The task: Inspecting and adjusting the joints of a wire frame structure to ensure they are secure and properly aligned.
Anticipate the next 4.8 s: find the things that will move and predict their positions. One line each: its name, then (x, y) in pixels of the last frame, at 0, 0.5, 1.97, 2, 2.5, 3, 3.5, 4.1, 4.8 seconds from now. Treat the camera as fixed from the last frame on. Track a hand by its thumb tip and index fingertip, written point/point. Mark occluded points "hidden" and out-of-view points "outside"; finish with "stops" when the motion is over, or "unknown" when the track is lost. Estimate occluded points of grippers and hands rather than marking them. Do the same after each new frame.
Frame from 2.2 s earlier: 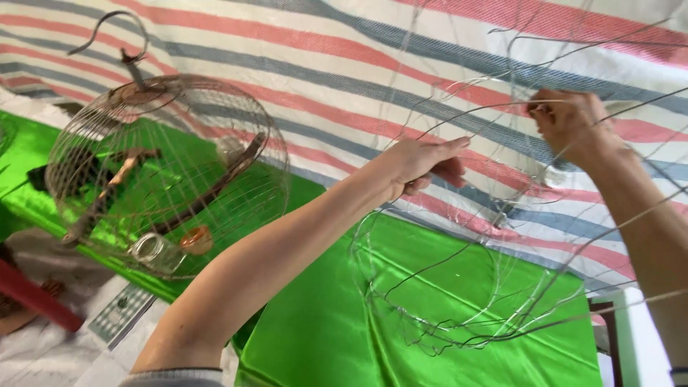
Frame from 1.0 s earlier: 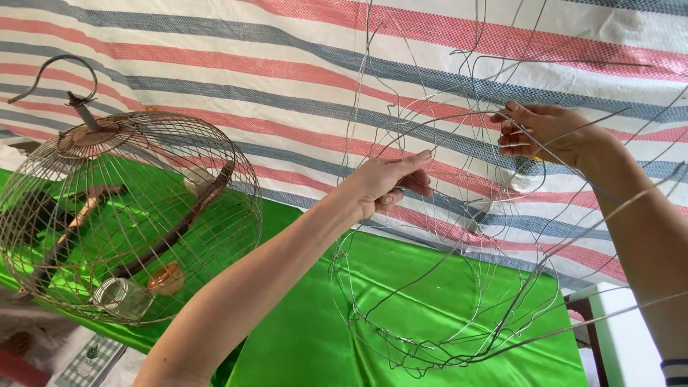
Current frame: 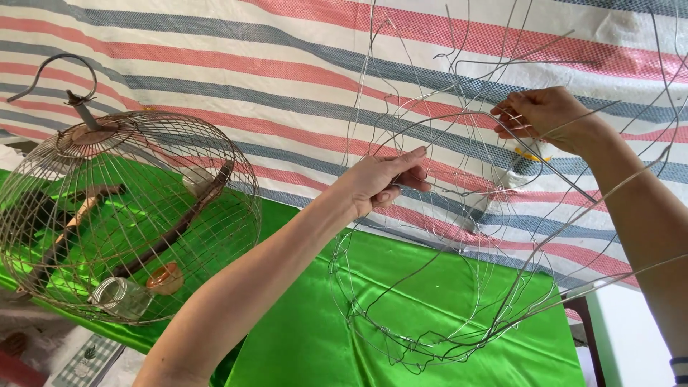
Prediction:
left hand: (422, 153)/(421, 176) (426, 157)/(425, 179) (430, 159)/(430, 182) (430, 159)/(430, 182) (431, 162)/(430, 184) (435, 161)/(434, 182) stops
right hand: (507, 105)/(497, 114) (512, 120)/(492, 98) (501, 90)/(513, 95) (505, 85)/(513, 93) (552, 52)/(528, 80) (520, 77)/(518, 81) (527, 65)/(520, 91) (535, 62)/(516, 87) (548, 66)/(516, 97)

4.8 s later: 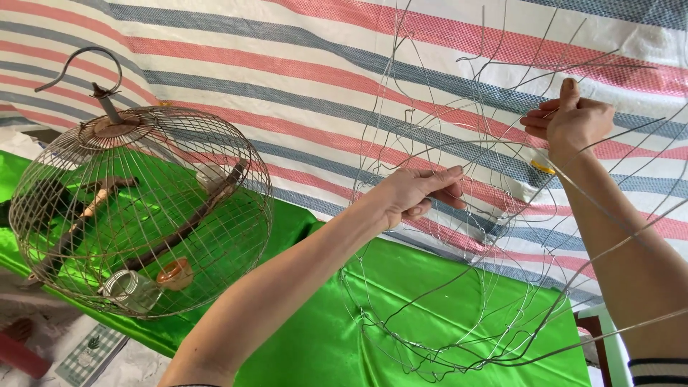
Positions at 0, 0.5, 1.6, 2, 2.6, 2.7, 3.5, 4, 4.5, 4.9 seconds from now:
unfinished wire cage frame: (479, 218) (479, 218) (470, 213) (469, 209) stops
left hand: (458, 173)/(457, 195) (460, 178)/(462, 198) (452, 177)/(457, 191) (454, 175)/(448, 200) (444, 182)/(446, 198) (444, 181)/(446, 197) (448, 184)/(452, 188) (447, 181)/(452, 184) (444, 179)/(450, 177) (443, 184)/(451, 177)
right hand: (574, 79)/(539, 108) (571, 76)/(536, 109) (517, 131)/(526, 126) (498, 132)/(501, 128) (509, 134)/(507, 130) (503, 134)/(506, 131) (517, 129)/(516, 123) stops

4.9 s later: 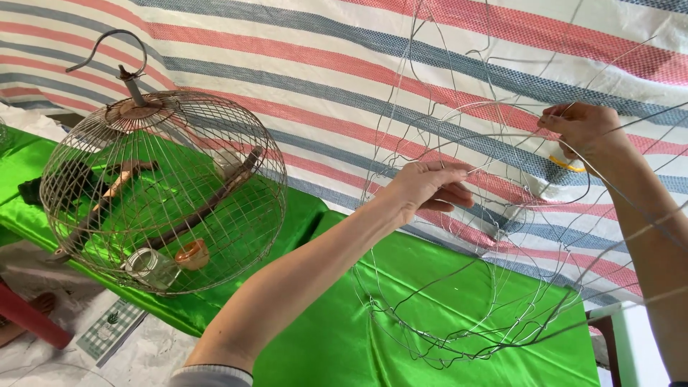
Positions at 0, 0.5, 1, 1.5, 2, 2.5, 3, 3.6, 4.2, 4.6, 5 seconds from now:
left hand: (464, 176)/(471, 169) (466, 174)/(473, 168) (462, 176)/(469, 168) (462, 178)/(470, 172) (462, 181)/(463, 185) (461, 184)/(465, 190) (458, 177)/(464, 181) (454, 176)/(464, 175) (455, 167)/(467, 165) (455, 162)/(464, 162) (454, 159)/(464, 161)
right hand: (542, 119)/(542, 121) (544, 118)/(544, 122) (548, 117)/(547, 116) (562, 117)/(549, 112) (564, 100)/(563, 103) (563, 102)/(565, 97) (552, 106)/(570, 88) (604, 172)/(564, 167) (460, 201)/(471, 165) (458, 186)/(463, 174) (464, 179)/(465, 197)

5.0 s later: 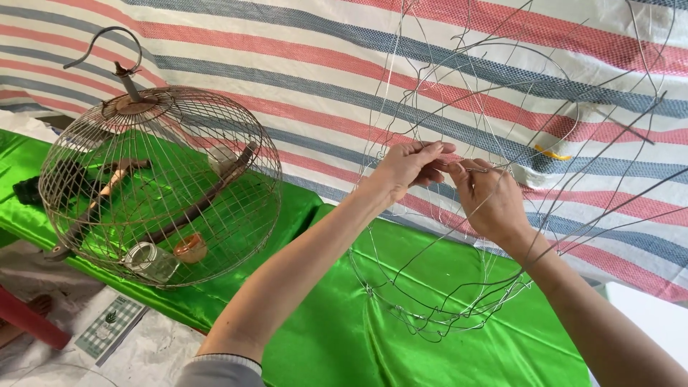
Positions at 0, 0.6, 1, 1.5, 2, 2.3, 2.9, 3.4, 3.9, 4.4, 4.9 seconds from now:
left hand: (441, 146)/(450, 148) (441, 148)/(452, 150) (438, 146)/(450, 148) (444, 142)/(456, 149) (440, 142)/(454, 151) (446, 141)/(458, 156) (441, 142)/(451, 162) (443, 145)/(446, 168) (438, 140)/(445, 166) (436, 140)/(442, 165) (430, 139)/(438, 164)
right hand: (451, 164)/(452, 182) (454, 164)/(446, 200) (447, 161)/(434, 195) (453, 163)/(428, 189) (448, 166)/(432, 183) (450, 166)/(433, 185) (449, 171)/(431, 188) (449, 169)/(431, 189) (442, 223)/(435, 216) (438, 196)/(421, 191) (429, 194)/(423, 194)

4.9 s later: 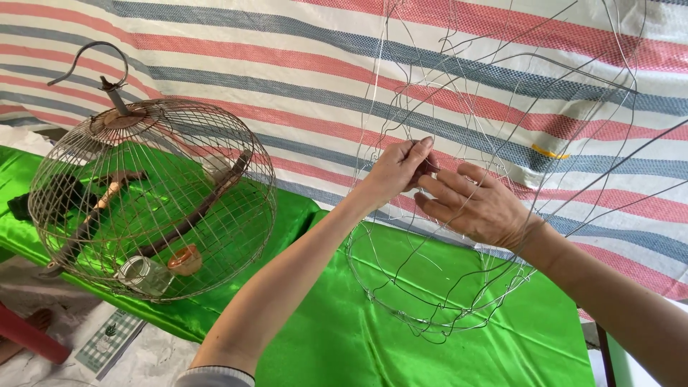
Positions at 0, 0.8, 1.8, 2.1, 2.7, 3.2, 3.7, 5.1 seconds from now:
left hand: (426, 143)/(435, 167) (436, 142)/(445, 162) (429, 157)/(440, 176) (440, 152)/(449, 179) (430, 154)/(446, 182) (425, 156)/(441, 172) (433, 162)/(449, 174) (428, 139)/(413, 121)
right hand: (427, 199)/(421, 199) (413, 190)/(416, 192) (439, 146)/(432, 159) (452, 137)/(442, 152) (447, 131)/(441, 146) (490, 140)/(470, 163) (535, 148)/(533, 133) (544, 163)/(531, 147)

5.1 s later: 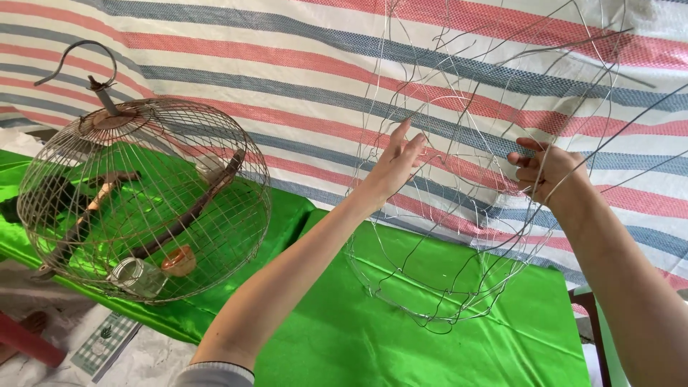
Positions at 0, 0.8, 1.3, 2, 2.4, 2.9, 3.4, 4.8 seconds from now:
unfinished wire cage frame: (462, 167) (464, 169) (458, 170) (449, 167) (452, 163) (448, 218) (422, 210) (429, 208)
left hand: (421, 135)/(406, 117) (405, 261)/(400, 243) (411, 265)/(397, 261) (394, 240)/(345, 216) (378, 231)/(346, 201) (343, 261)/(321, 215) (320, 267)/(317, 243) (361, 183)/(377, 185)
right hand: (537, 158)/(523, 142) (534, 156)/(524, 146) (548, 169)/(529, 155) (547, 163)/(527, 153) (546, 156)/(522, 141) (550, 182)/(527, 156) (485, 184)/(461, 168) (487, 168)/(484, 157)

